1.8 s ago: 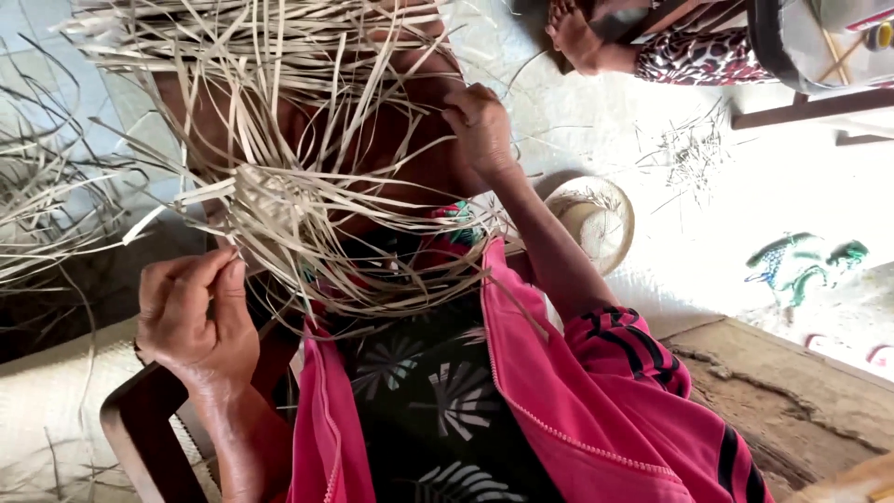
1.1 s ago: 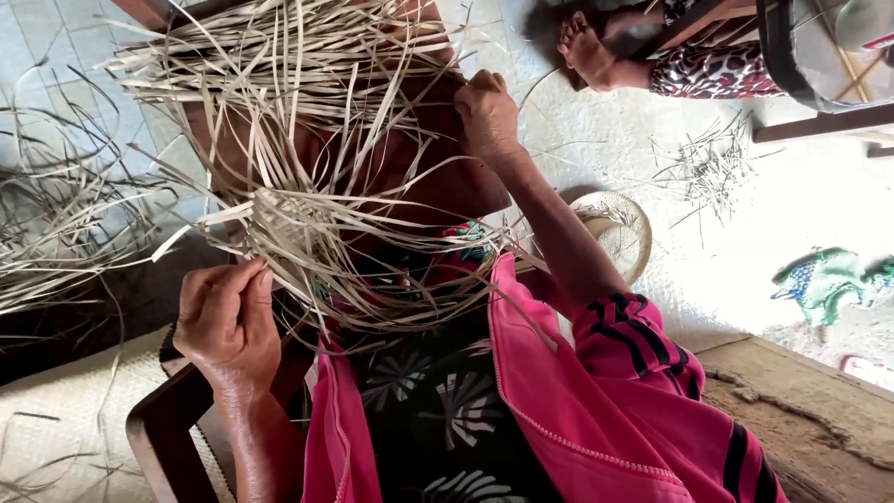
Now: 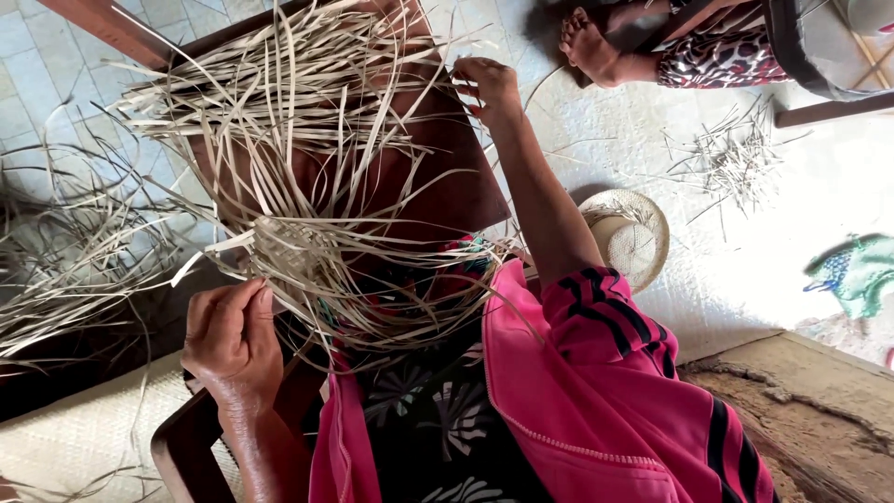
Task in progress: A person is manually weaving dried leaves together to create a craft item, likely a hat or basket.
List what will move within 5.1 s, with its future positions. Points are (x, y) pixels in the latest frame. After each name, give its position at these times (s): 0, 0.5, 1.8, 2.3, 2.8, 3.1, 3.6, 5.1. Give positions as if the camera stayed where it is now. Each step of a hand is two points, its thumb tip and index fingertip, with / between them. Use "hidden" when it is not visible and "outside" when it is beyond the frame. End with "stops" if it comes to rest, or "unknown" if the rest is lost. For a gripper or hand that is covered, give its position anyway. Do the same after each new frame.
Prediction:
partly woven dried-leaf craft piece: (291, 251) (291, 251) (291, 251) (291, 251) (291, 251) (291, 251) (275, 262) (304, 239)
long dried leaf strip: hidden hidden (344, 251) (295, 304) (325, 265) (333, 231) (216, 351) (252, 267)
left hand: (266, 288)/(256, 281) (214, 310)/(211, 303) (274, 364)/(280, 377) (286, 323)/(296, 326) (295, 332)/(302, 348) (283, 357)/(287, 371) (181, 372)/(218, 348) (249, 280)/(248, 289)
right hand: (457, 64)/(458, 63) (712, 46)/(737, 54) (435, 123)/(436, 135) (316, 296)/(307, 295) (354, 188)/(353, 198) (395, 128)/(371, 129) (254, 304)/(222, 297) (246, 252)/(262, 254)

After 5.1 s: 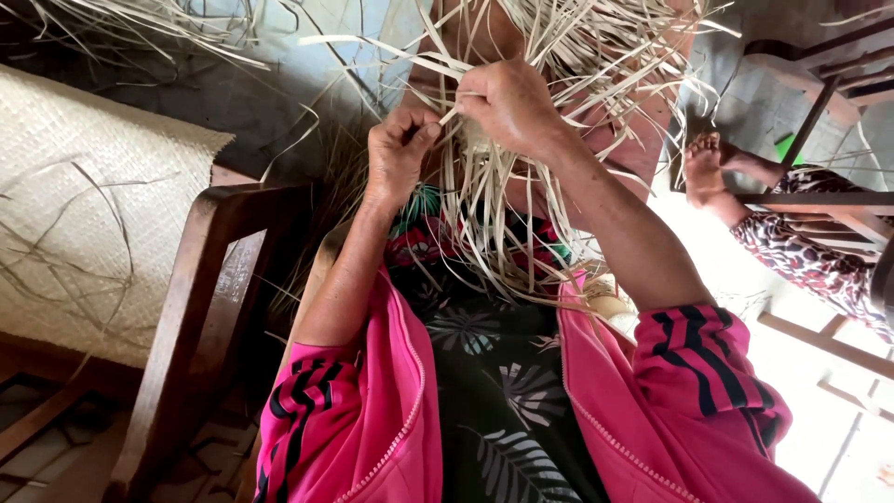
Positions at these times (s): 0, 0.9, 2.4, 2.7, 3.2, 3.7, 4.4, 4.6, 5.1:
partly woven dried-leaf craft piece: (482, 129) (476, 128) (570, 131) (557, 127) (549, 132) (540, 130) (544, 142) stops
left hand: (435, 124)/(433, 131) (424, 119)/(425, 118) (542, 100)/(547, 92) (503, 120)/(506, 112) (510, 126)/(509, 130) (506, 132)/(500, 140) (510, 124)/(494, 139) (518, 124)/(495, 141) (521, 114)/(490, 143)
right hand: (452, 99)/(464, 112) (444, 101)/(439, 104) (529, 199)/(527, 202) (522, 198)/(523, 202) (516, 199)/(514, 206) (571, 152)/(569, 153) (535, 111)/(534, 119) (527, 122)/(535, 125) (524, 113)/(531, 116)

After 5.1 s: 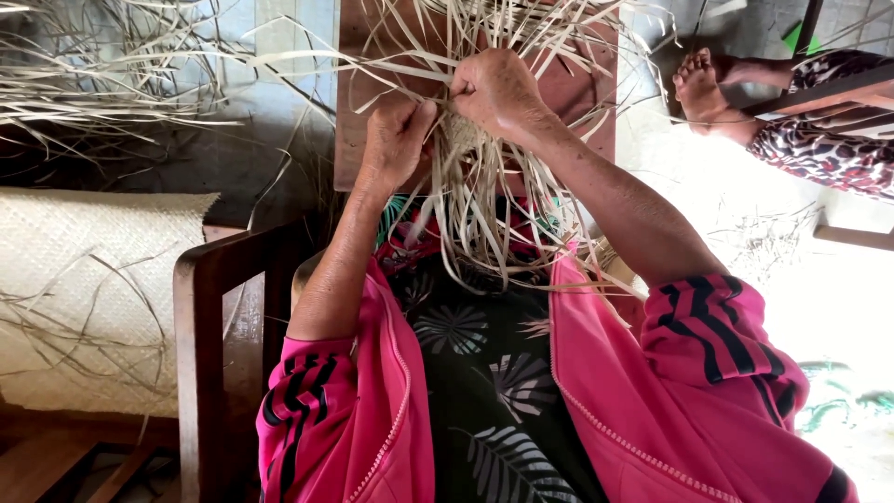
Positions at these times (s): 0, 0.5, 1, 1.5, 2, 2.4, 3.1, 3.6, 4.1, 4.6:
partly woven dried-leaf craft piece: (468, 126) (467, 126) (467, 126) (466, 131) (469, 124) (472, 124) (480, 115) (482, 106) (475, 106) (470, 112)
left hand: (432, 104)/(414, 140) (430, 120)/(424, 130) (433, 118)/(428, 129) (438, 112)/(418, 137) (443, 107)/(448, 114) (450, 111)/(452, 116) (448, 112)/(449, 121) (442, 107)/(445, 110) (432, 109)/(433, 123) (438, 105)/(438, 112)
right hand: (448, 100)/(453, 101) (447, 98)/(451, 104) (427, 103)/(418, 107) (418, 107)/(431, 107) (448, 130)/(461, 128) (452, 137)/(464, 138) (459, 128)/(465, 133) (468, 124)/(474, 123) (469, 127)/(467, 131) (446, 111)/(460, 122)

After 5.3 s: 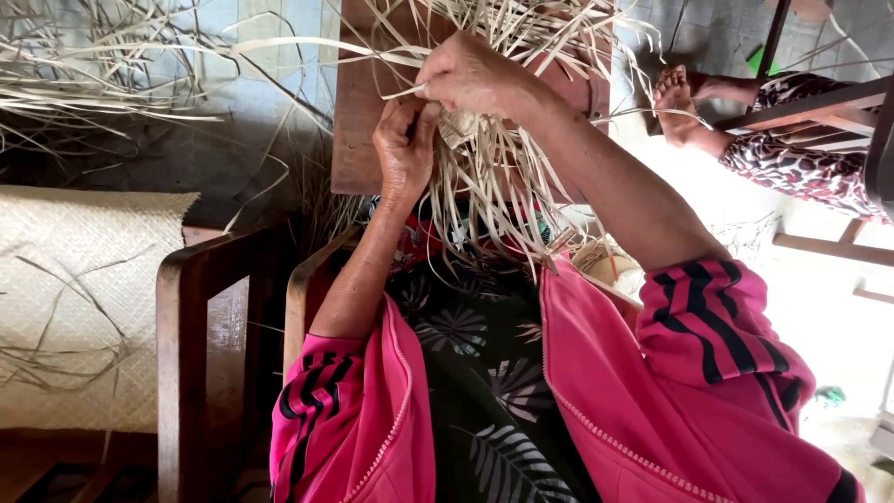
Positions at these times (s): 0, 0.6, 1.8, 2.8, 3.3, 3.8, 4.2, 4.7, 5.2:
left hand: (437, 107)/(429, 114) (427, 95)/(423, 111) (431, 101)/(421, 117) (435, 99)/(424, 111) (442, 105)/(437, 105) (401, 73)/(402, 84) (403, 101)/(391, 128) (414, 126)/(423, 112) (421, 117)/(427, 113)
right hand: (425, 92)/(421, 100) (444, 70)/(450, 76) (452, 90)/(466, 104) (448, 122)/(447, 120) (437, 138)/(459, 82) (472, 160)/(477, 93) (468, 158)/(468, 99) (462, 151)/(431, 119) (461, 154)/(430, 118)

